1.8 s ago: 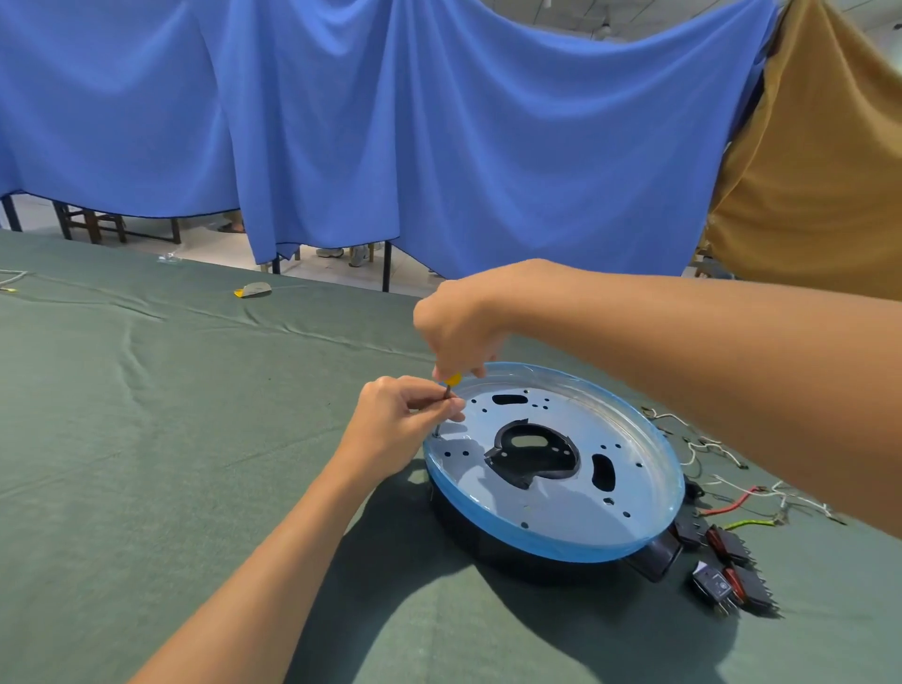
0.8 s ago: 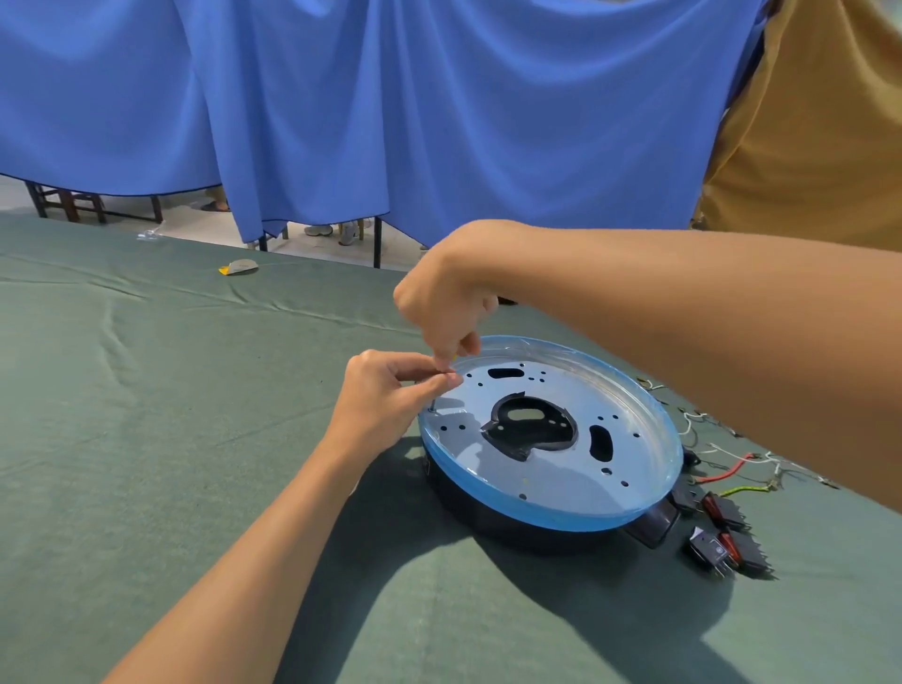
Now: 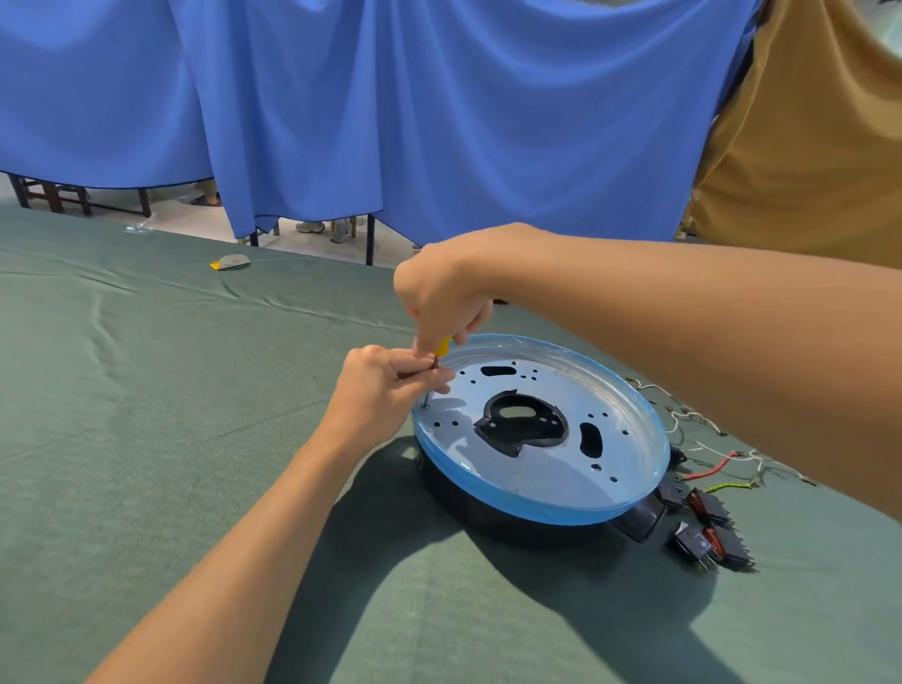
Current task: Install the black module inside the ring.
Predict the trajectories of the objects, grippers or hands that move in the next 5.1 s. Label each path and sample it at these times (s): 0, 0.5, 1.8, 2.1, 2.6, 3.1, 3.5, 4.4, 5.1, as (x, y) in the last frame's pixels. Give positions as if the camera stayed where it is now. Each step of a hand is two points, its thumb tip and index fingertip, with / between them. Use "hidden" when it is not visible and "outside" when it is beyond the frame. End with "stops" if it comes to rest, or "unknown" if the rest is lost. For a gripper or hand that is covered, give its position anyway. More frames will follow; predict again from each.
round blue metal housing with black plastic ring base: (540, 433) (540, 433) (539, 435) (539, 436) (540, 435) (540, 435) (540, 436) (542, 425) (534, 327)
yellow-handled screwdriver: (443, 346) (443, 344) (435, 337) (446, 341) (445, 336) (444, 331) (442, 342) (639, 371) (664, 349)
left hand: (442, 374)/(447, 375) (447, 375)/(448, 376) (404, 353)/(428, 368) (416, 354)/(417, 391) (414, 355)/(410, 395) (415, 353)/(410, 404) (414, 351)/(419, 389) (433, 391)/(438, 388) (474, 211)/(497, 220)
right hand: (423, 344)/(447, 338) (431, 318)/(458, 335) (441, 347)/(442, 342) (446, 346)/(470, 329) unknown

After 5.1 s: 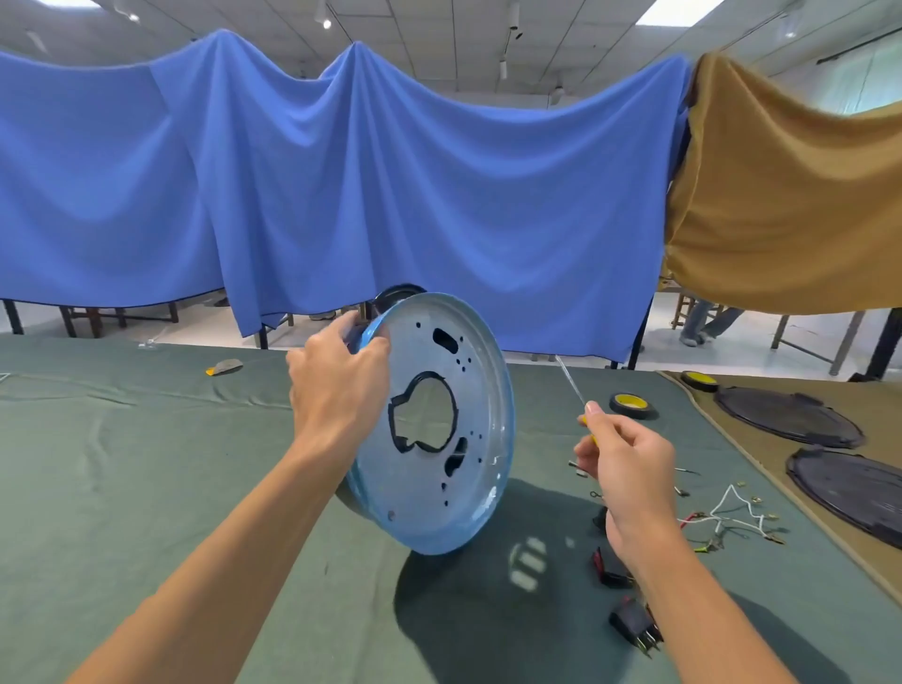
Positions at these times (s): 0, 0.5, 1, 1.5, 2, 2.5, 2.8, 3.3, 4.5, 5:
round blue metal housing with black plastic ring base: (423, 420) (438, 399) (429, 468) (417, 461) (411, 458) (417, 451) (422, 454) stops
yellow-handled screwdriver: (585, 419) (600, 436) (559, 453) (509, 460) (527, 491) (545, 521) stops
left hand: (377, 324)/(393, 330) (422, 427)/(441, 370) (450, 535)/(433, 476) (419, 464)/(406, 455) (488, 469)/(469, 471) (478, 450)/(464, 458) (483, 454)/(468, 458) (482, 458)/(466, 465) stops
right hand: (591, 405)/(572, 430) (605, 415)/(583, 437) (565, 436)/(545, 456) (514, 458)/(498, 478) (524, 502)/(542, 497) (578, 471)/(568, 469) (578, 466)/(574, 465) (571, 454)/(569, 456) (509, 424)/(488, 428) (514, 437)/(487, 446)

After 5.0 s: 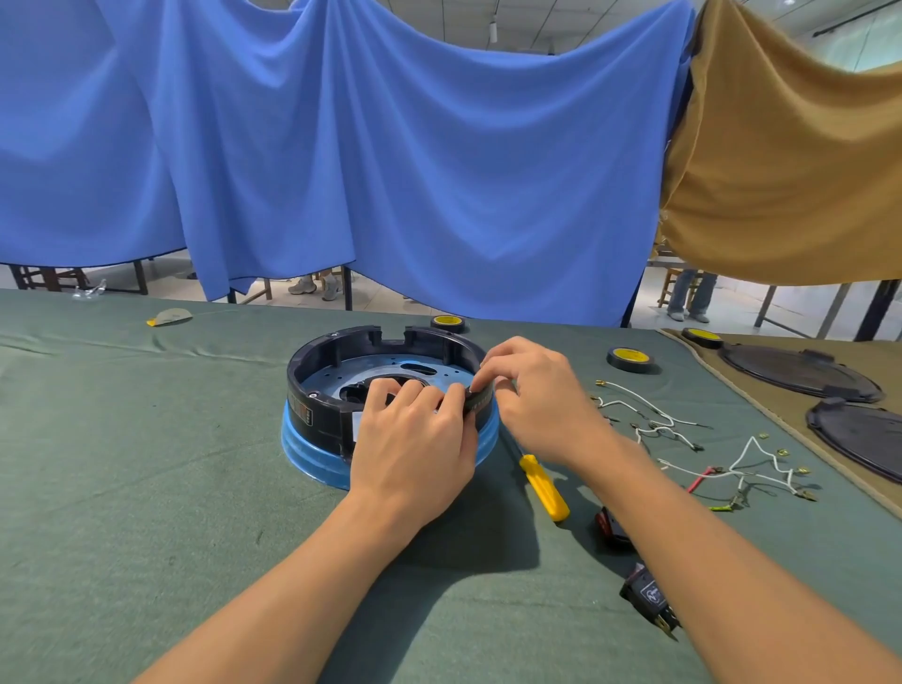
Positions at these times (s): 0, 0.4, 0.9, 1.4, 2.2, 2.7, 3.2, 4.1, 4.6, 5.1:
round blue metal housing with black plastic ring base: (390, 405) (391, 407) (392, 407) (388, 402) (389, 399) (406, 304) (466, 326) (540, 365) (529, 353) (443, 383)
long metal screw: (578, 418) (578, 418) (544, 403) (503, 384) (525, 404) (531, 326) (521, 288) (472, 257) (400, 276) (335, 346)
left hand: (464, 409)/(447, 417) (455, 422)/(449, 393) (465, 447)/(450, 409) (489, 421)/(463, 369) (461, 464)/(443, 381) (470, 268)/(387, 222) (408, 219)/(399, 270) (473, 228)/(462, 297) (406, 251)/(429, 305) (341, 317)/(365, 360)
right hand: (501, 378)/(468, 389) (583, 367)/(554, 368) (573, 421)/(563, 418) (506, 395)/(487, 371) (523, 402)/(509, 393) (542, 325)/(543, 319) (535, 287)/(541, 285) (492, 254)/(475, 252) (428, 279)/(401, 287) (441, 303)/(425, 313)

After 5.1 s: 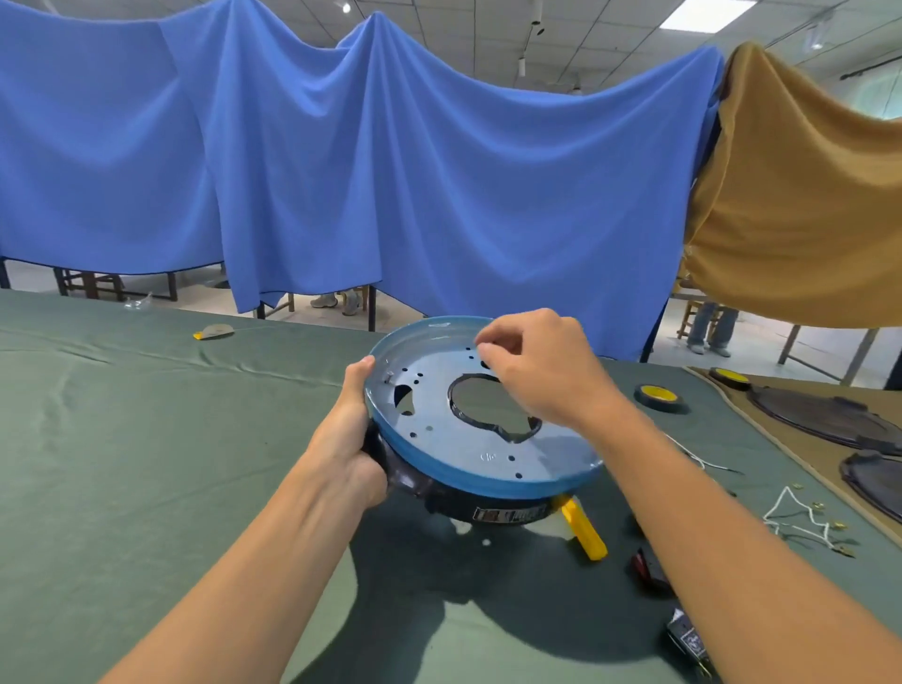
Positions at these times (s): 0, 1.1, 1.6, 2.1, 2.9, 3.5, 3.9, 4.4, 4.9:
round blue metal housing with black plastic ring base: (486, 417) (495, 440) (560, 462) (560, 477) (558, 475) (559, 473) (558, 476) (550, 477) (558, 481)
yellow-handled screwdriver: (575, 518) (644, 382) (536, 379) (493, 411) (472, 435) (463, 447) (465, 441) (510, 364) (476, 362)
long metal screw: (389, 378) hidden hidden hidden hidden hidden hidden (448, 450) (448, 450)
left hand: (394, 350)/(413, 392) (408, 376)/(421, 415) (460, 427)/(439, 483) (466, 458)/(431, 519) (435, 419)/(458, 435) (431, 407)/(448, 425) (428, 412)/(452, 427) (433, 410)/(448, 434) (438, 411)/(437, 447)
right hand: (489, 342)/(473, 351) (637, 380)/(656, 365) (525, 367)/(525, 362) (487, 399)/(485, 389) (450, 442)/(462, 455) (447, 451)/(438, 460) (435, 447)/(451, 457) (496, 345)/(508, 325) (458, 320)/(463, 301)

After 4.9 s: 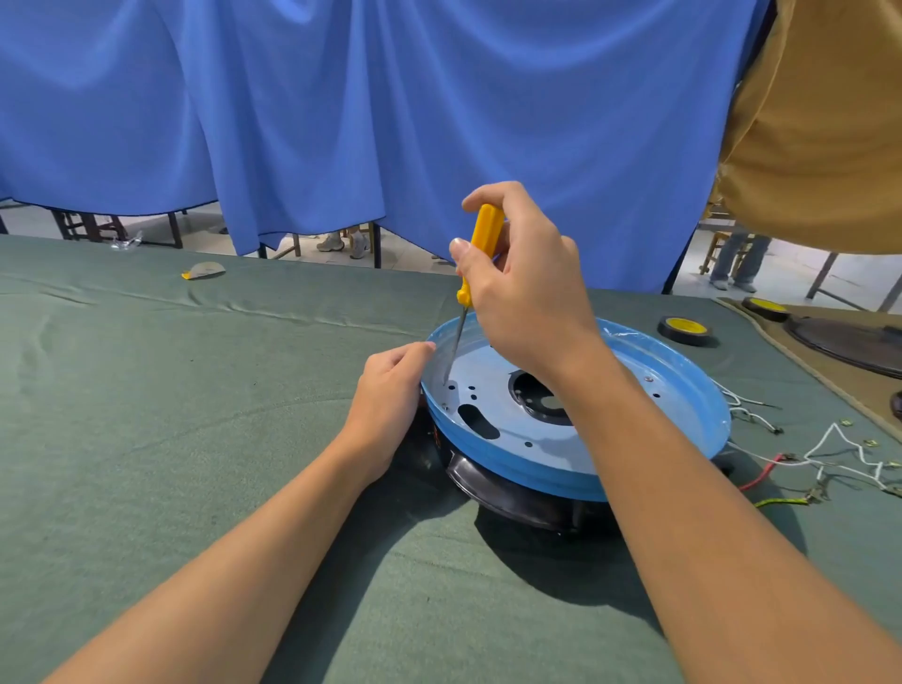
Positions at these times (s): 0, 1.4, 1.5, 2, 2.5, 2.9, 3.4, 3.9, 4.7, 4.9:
yellow-handled screwdriver: (474, 274) (411, 312) (407, 316) (446, 294) (460, 302) (442, 301) (432, 301) (454, 308) (457, 303) (442, 303)
long metal screw: (447, 388) (444, 408) stops
left hand: (436, 345)/(439, 384) (430, 353)/(444, 372) (429, 360)/(436, 386) (431, 339)/(444, 382) (478, 363)/(464, 360) (452, 358)/(468, 373) (448, 357)/(465, 368) (459, 362)/(473, 366) (457, 354)/(462, 352) (446, 349)/(464, 363)
right hand: (455, 232)/(461, 208) (404, 301)/(358, 260) (400, 305)/(353, 273) (396, 266)/(434, 258) (417, 249)/(476, 255) (434, 258)/(418, 224) (436, 267)/(411, 224) (432, 274)/(416, 229) (429, 269)/(446, 235) (463, 263)/(434, 219)

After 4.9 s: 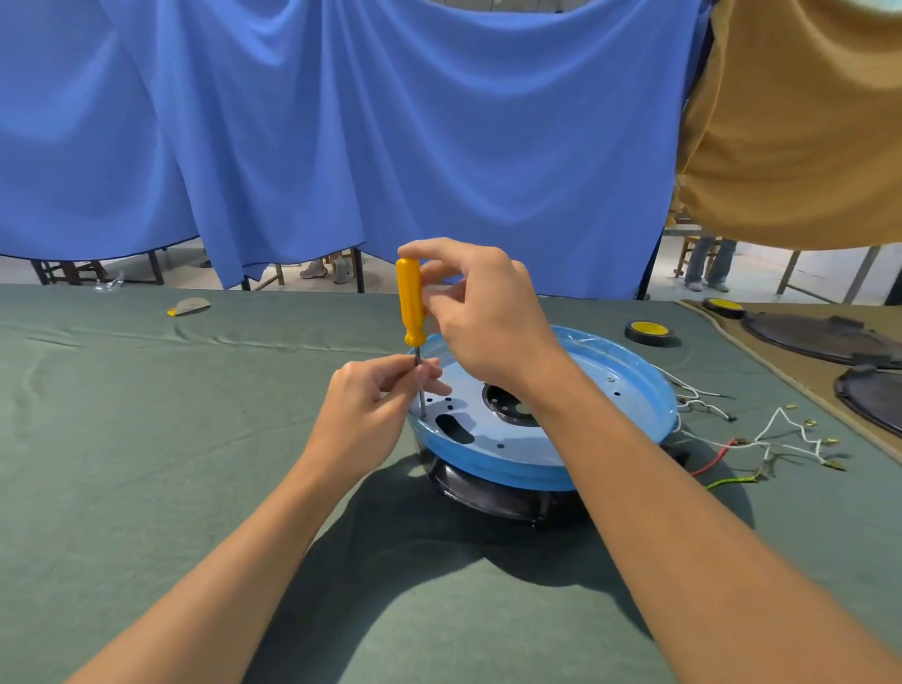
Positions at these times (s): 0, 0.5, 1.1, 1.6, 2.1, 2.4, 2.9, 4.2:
right hand: (429, 286)/(401, 249) (400, 280)/(400, 256) (401, 292)/(393, 257) (394, 289)/(404, 261) (397, 299)/(394, 268) (398, 288)/(393, 245) (401, 292)/(389, 251) (409, 289)/(395, 245)

